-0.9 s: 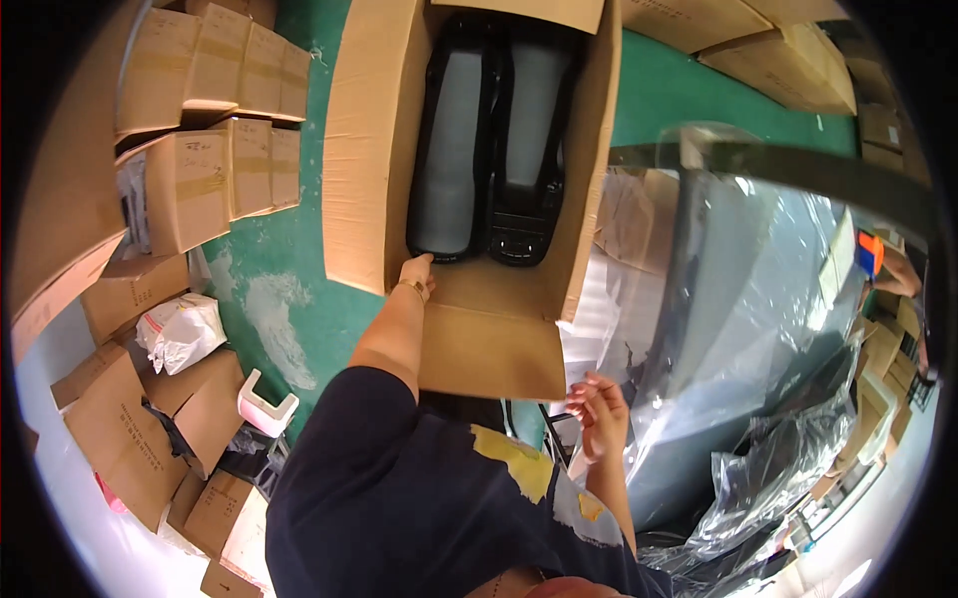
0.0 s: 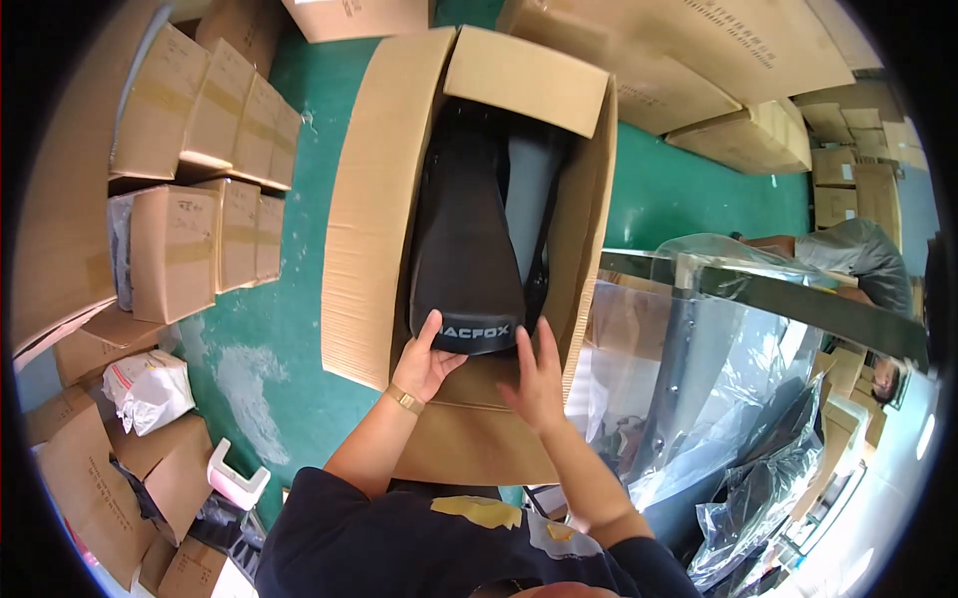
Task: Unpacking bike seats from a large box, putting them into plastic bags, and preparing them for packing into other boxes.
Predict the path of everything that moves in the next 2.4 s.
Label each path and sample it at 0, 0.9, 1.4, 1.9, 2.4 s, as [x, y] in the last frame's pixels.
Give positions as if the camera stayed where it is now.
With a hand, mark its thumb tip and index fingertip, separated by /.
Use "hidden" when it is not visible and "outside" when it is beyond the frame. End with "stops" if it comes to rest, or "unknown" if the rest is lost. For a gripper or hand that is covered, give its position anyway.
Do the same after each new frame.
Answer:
black bike seat: [465, 239] [697, 302] [715, 532] [671, 585] [636, 490]
clear plastic bag: [718, 374] [718, 374] [718, 374] [716, 383] [827, 370]
left hand: [431, 314]/[452, 322] [571, 462]/[618, 407] [692, 537]/[693, 506] [674, 421]/[671, 405] [843, 431]/[851, 436]
right hand: [508, 382]/[521, 331] [835, 550]/[855, 464] outside/[650, 585] outside [626, 580]/[629, 556]

